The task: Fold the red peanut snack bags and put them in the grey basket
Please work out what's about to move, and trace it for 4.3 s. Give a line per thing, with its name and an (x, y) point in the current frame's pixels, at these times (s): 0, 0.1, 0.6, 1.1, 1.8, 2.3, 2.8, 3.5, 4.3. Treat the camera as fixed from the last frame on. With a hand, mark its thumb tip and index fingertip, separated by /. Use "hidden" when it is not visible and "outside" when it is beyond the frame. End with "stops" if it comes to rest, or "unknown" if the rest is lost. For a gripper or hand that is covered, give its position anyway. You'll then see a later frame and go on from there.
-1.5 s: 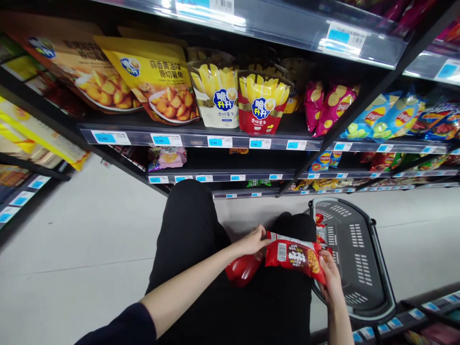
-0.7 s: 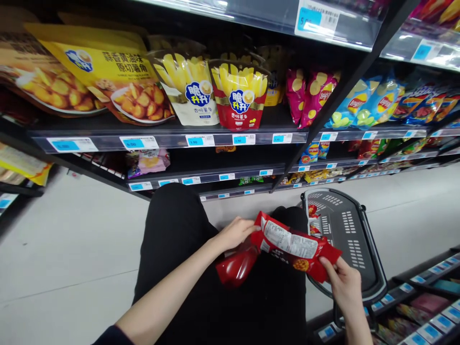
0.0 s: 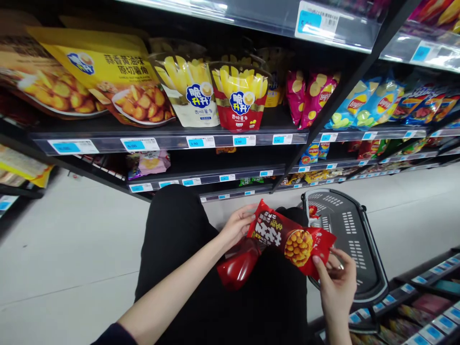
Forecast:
red peanut snack bag: (290, 240) (289, 239) (281, 241) (264, 241) (284, 252) (290, 246) (302, 267) (301, 269) (292, 269)
left hand: (257, 217)/(259, 208) (258, 217)/(262, 215) (253, 213)/(255, 212) (245, 198)/(241, 207) (252, 222)/(263, 211) (264, 220)/(262, 219) (274, 260)/(274, 254) (272, 266)/(278, 255) (272, 266)/(276, 255)
right hand: (316, 258)/(329, 246) (314, 255)/(332, 242) (305, 255)/(307, 263) (285, 254)/(283, 255) (307, 290)/(296, 282) unknown

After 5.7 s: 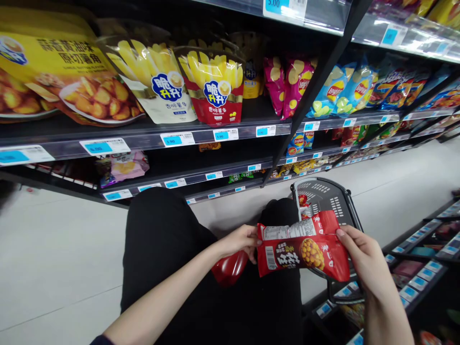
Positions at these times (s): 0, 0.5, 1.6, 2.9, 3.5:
red peanut snack bag: (300, 246) (298, 240) (294, 244) (289, 229) (282, 228)
left hand: (265, 246)/(267, 243) (263, 241)/(266, 235) (254, 225)/(255, 220) (257, 221)/(252, 223) (258, 222)/(257, 224)
right hand: (336, 231)/(327, 232) (335, 238)/(330, 230) (339, 257)/(331, 257) (325, 230)/(328, 239) (315, 238)/(310, 231)

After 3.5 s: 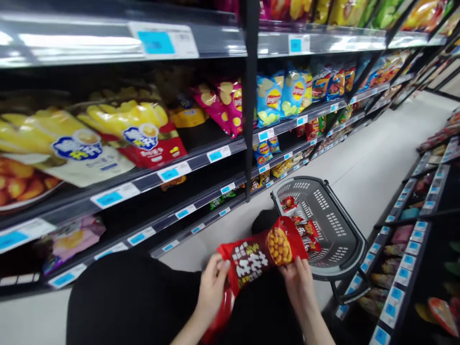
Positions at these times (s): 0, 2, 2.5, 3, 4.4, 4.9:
red peanut snack bag: (262, 254) (290, 207) (290, 207) hidden hidden hidden
red peanut snack bag: (310, 233) hidden hidden (177, 268) (193, 250) (194, 255)

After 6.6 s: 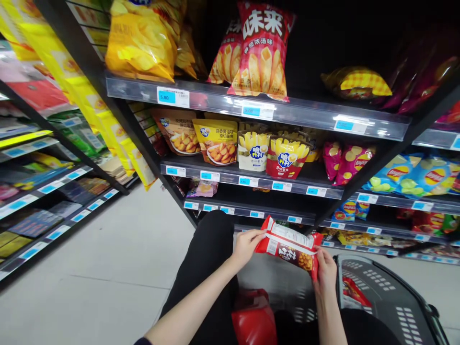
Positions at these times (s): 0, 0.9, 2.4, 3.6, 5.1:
red peanut snack bag: (289, 247) (208, 279) (205, 304) (210, 310) (205, 311)
left hand: (264, 234)/(267, 233) (172, 275)/(178, 282) (182, 293)/(193, 294) (208, 297)/(210, 301) (175, 304)/(177, 292)
right hand: (317, 250)/(315, 248) (243, 263)/(247, 275) (239, 289)/(230, 293) (234, 296)/(233, 305) (240, 283)/(244, 296)

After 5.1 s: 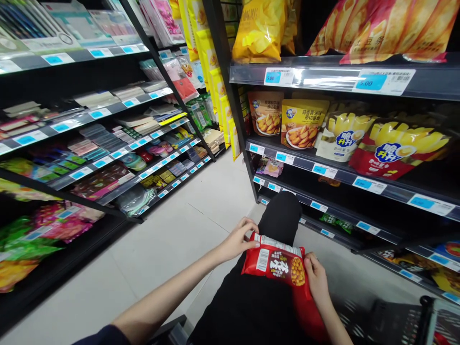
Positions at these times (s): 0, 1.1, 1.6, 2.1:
red peanut snack bag: (276, 262) (286, 267) outside outside
left hand: (258, 245)/(259, 238) (261, 248)/(263, 248) (305, 273)/(291, 285) (371, 293)/(356, 287)
right hand: (306, 256)/(305, 268) (318, 262)/(311, 259) outside unknown

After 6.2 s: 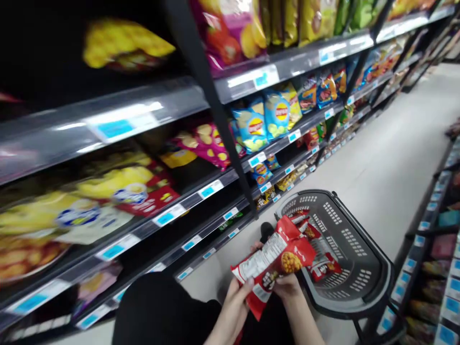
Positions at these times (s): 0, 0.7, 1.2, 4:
red peanut snack bag: (273, 264) outside (232, 343) (309, 233)
left hand: (250, 276)/(251, 258) outside/(193, 317) (194, 317)/(203, 310) unknown
right hand: (277, 279)/(267, 250) (256, 334)/outside (275, 319)/(270, 335) unknown

